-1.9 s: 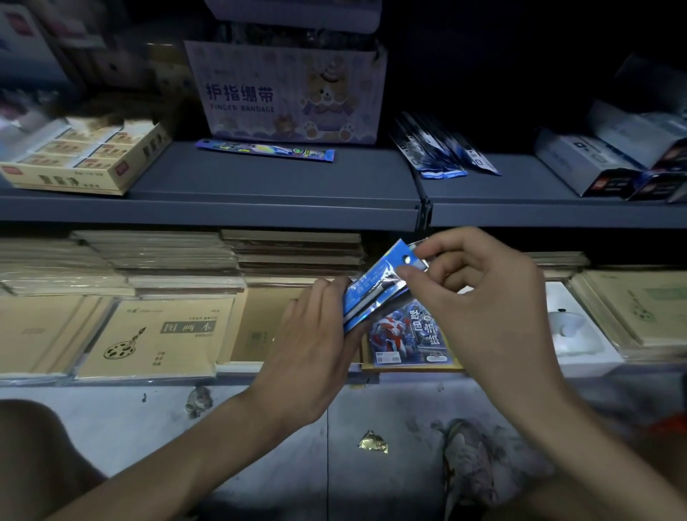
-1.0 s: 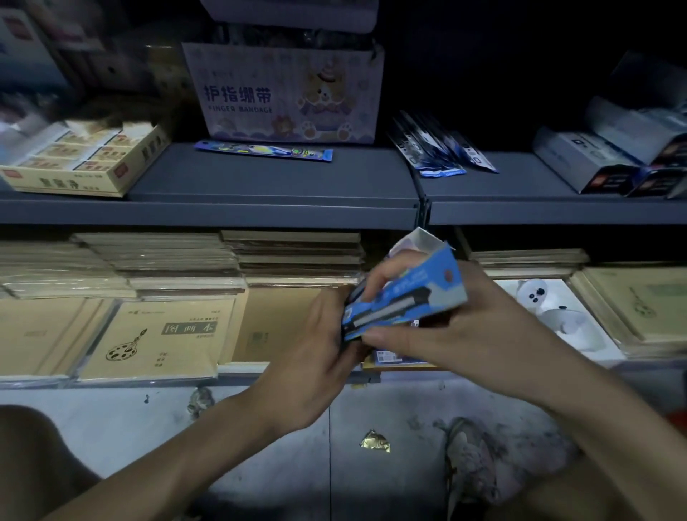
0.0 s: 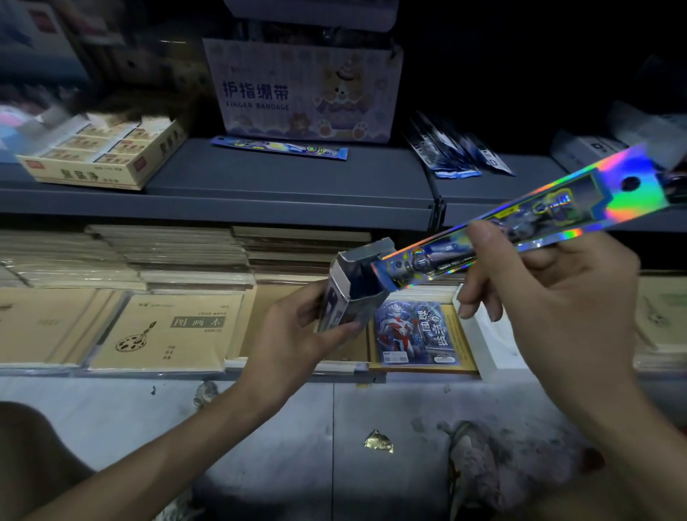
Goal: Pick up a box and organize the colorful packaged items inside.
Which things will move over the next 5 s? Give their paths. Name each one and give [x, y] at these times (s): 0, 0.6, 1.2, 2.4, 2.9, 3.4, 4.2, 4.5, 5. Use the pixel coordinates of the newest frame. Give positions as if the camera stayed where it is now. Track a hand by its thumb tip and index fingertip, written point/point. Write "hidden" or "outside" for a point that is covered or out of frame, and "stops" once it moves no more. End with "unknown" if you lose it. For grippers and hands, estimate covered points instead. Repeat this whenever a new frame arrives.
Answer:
colorful holographic pen box: [349, 295] [355, 299] [363, 297] [372, 286] [365, 294] [364, 294] [353, 279] [331, 281] [233, 236]
blue holographic pen packet: [521, 223] [481, 244] [431, 253] [419, 262] [402, 277] [398, 278] hidden hidden hidden
left hand: [358, 329]/[351, 291] [365, 326]/[357, 293] [377, 324]/[367, 298] [381, 309]/[371, 282] [372, 318]/[365, 293] [374, 318]/[368, 284] [368, 305]/[355, 276] [346, 299]/[327, 264] [243, 228]/[227, 210]
right hand: [480, 225]/[485, 289] [440, 247]/[443, 298] [403, 274]/[407, 273] [410, 277]/[409, 301] [392, 297]/[387, 328] [396, 283]/[391, 307] [406, 276]/[392, 265] [398, 275]/[381, 264] [326, 186]/[315, 176]

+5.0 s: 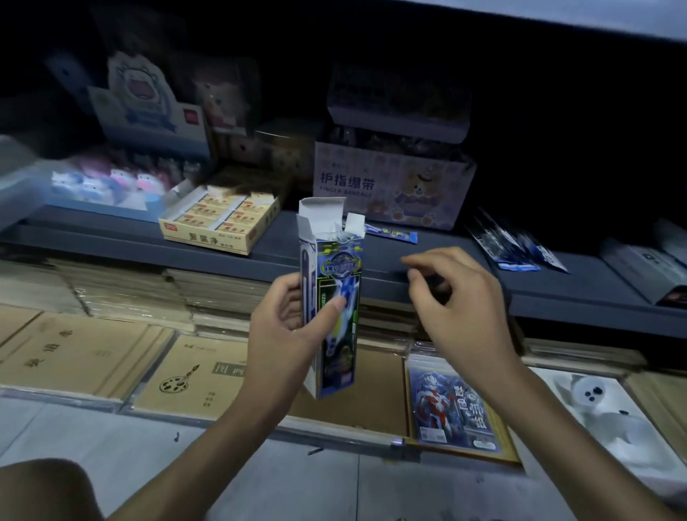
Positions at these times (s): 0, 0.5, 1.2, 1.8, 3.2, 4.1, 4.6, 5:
colorful holographic pen box: [331, 307] [312, 296] [348, 301] [406, 344] [436, 376] [435, 364] [432, 368] [441, 359]
blue holographic pen packet: [381, 231] [401, 239] [429, 249] [609, 334] [534, 343] [518, 348] [502, 351] [495, 346]
left hand: [342, 302]/[327, 284] [325, 293]/[306, 278] [360, 305]/[344, 280] [412, 373]/[404, 329] [446, 411]/[440, 365] [438, 393]/[426, 351] [429, 393]/[427, 353] [448, 386]/[444, 348]
right hand: [414, 272]/[404, 262] [362, 237]/[362, 238] [420, 257]/[427, 252] [567, 332]/[552, 352] [497, 360]/[497, 370] [500, 352]/[500, 357] [477, 379]/[479, 398] [490, 378]/[472, 360]

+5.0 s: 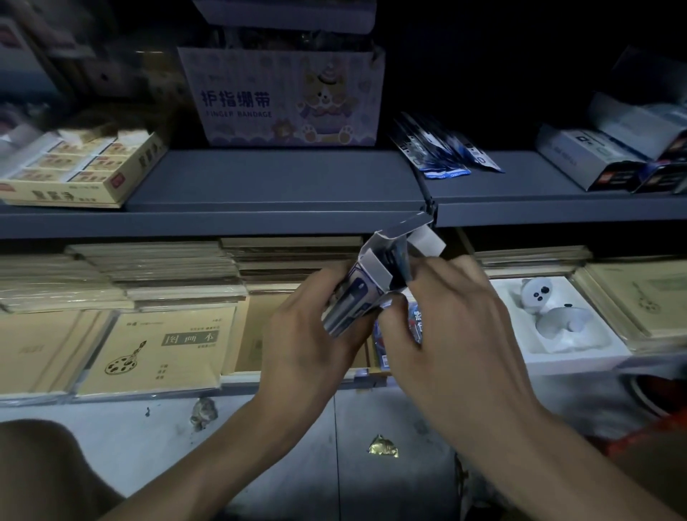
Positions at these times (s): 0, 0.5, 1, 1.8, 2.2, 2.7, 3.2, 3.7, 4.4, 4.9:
colorful holographic pen box: [362, 287] [359, 291] [358, 287] [352, 286] [360, 297] [370, 290] [365, 288] [357, 290] [358, 289] [362, 304]
blue holographic pen packet: [397, 260] [407, 259] [415, 243] [399, 259] [404, 267] [403, 270] [391, 260] [391, 262] hidden hidden
left hand: [373, 314]/[363, 274] [370, 314]/[357, 274] [377, 310]/[359, 266] [368, 310]/[352, 267] [376, 321]/[362, 274] [384, 325]/[371, 275] [384, 323]/[366, 272] [374, 316]/[367, 268] [376, 316]/[366, 269] [371, 328]/[367, 279]
right hand: [402, 297]/[386, 281] [408, 273]/[411, 287] [411, 256]/[425, 290] [391, 273]/[392, 306] [395, 289]/[425, 337] [414, 281]/[425, 316] [412, 290]/[399, 281] [392, 280]/[375, 275] [395, 286]/[394, 328] [389, 323]/[404, 345]

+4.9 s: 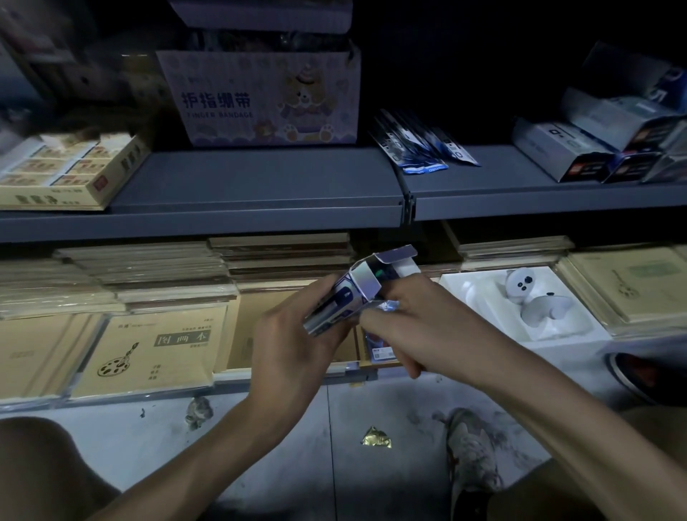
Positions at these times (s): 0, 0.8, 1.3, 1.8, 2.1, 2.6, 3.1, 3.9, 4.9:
colorful holographic pen box: [345, 297] [350, 294] [361, 286] [369, 283] [355, 277] [362, 294] [343, 259] [340, 267] [352, 278]
left hand: [354, 320]/[349, 273] [355, 311]/[352, 270] [368, 312]/[371, 259] [373, 310]/[368, 262] [373, 305]/[362, 258] [369, 292]/[314, 221] [358, 292]/[325, 234] [352, 296]/[324, 240] [364, 313]/[350, 261]
right hand: [369, 314]/[381, 333] [372, 301]/[373, 329] [379, 294]/[400, 333] [414, 284]/[413, 321] [388, 256]/[408, 311] [397, 252]/[400, 214] [394, 241]/[400, 226] [389, 258]/[361, 257] [387, 268]/[381, 310]

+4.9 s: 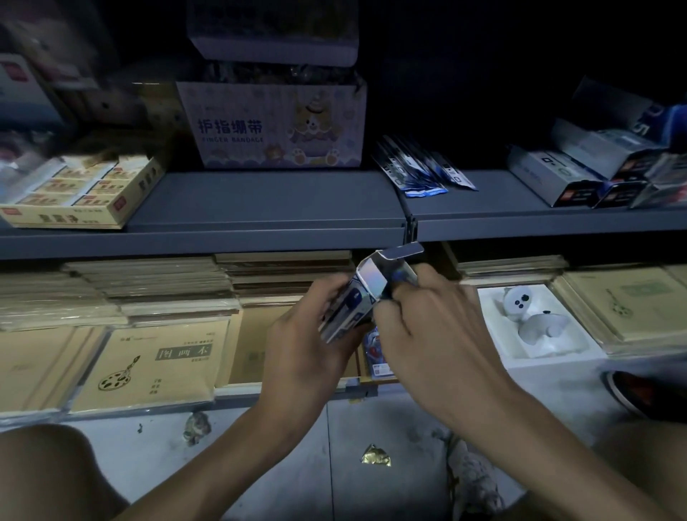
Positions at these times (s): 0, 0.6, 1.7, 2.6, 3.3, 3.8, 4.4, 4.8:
colorful holographic pen box: [356, 297] [362, 306] [377, 338] [401, 357] [406, 370] [376, 322] [381, 311] [389, 307]
left hand: [368, 330]/[355, 280] [371, 327]/[351, 275] [378, 321]/[360, 240] [405, 332]/[391, 268] [404, 334]/[386, 246] [419, 333]/[399, 264] [412, 325]/[404, 261] [409, 325]/[425, 268]
right hand: [392, 289]/[386, 328] [386, 271]/[397, 272] [401, 265]/[385, 255] [395, 257]/[389, 259] [416, 262]/[405, 261] [406, 271]/[413, 272] [414, 266]/[394, 247] [407, 282]/[397, 244]

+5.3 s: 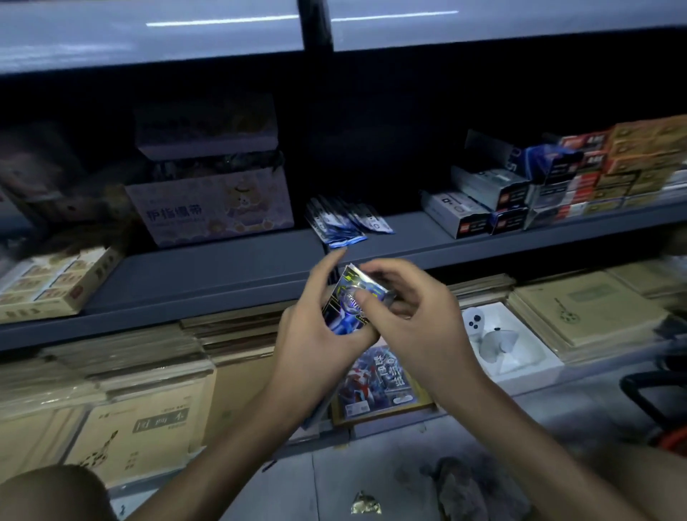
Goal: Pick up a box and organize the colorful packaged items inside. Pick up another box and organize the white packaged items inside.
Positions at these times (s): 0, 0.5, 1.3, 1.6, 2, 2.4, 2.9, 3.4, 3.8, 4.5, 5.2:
colorful holographic pen box: [346, 317] [442, 271] [500, 186] [467, 189] stops
blue and silver 0.5 refill box: [521, 156] [521, 156] [521, 156] [521, 156] [521, 156] [521, 156] [521, 156] [538, 155] [536, 156] [517, 155] [413, 211]
left hand: [375, 321]/[354, 250] [472, 275]/[464, 215] [466, 222]/[457, 195] [469, 189]/[445, 191] [461, 179]/[454, 194] [455, 186]/[438, 192] [462, 222]/[455, 204] [488, 224]/[445, 183] [480, 211]/[444, 195] [480, 207]/[441, 192] [366, 211]/[327, 173]
right hand: [360, 294]/[360, 270] [459, 242]/[468, 228] [530, 217]/[508, 221] [485, 204]/[472, 216] [480, 203]/[483, 221] [544, 202]/[567, 190] [541, 170]/[597, 131] [582, 173]/[616, 153] [593, 178]/[623, 163] [586, 182]/[610, 166] [498, 239]/[503, 194]

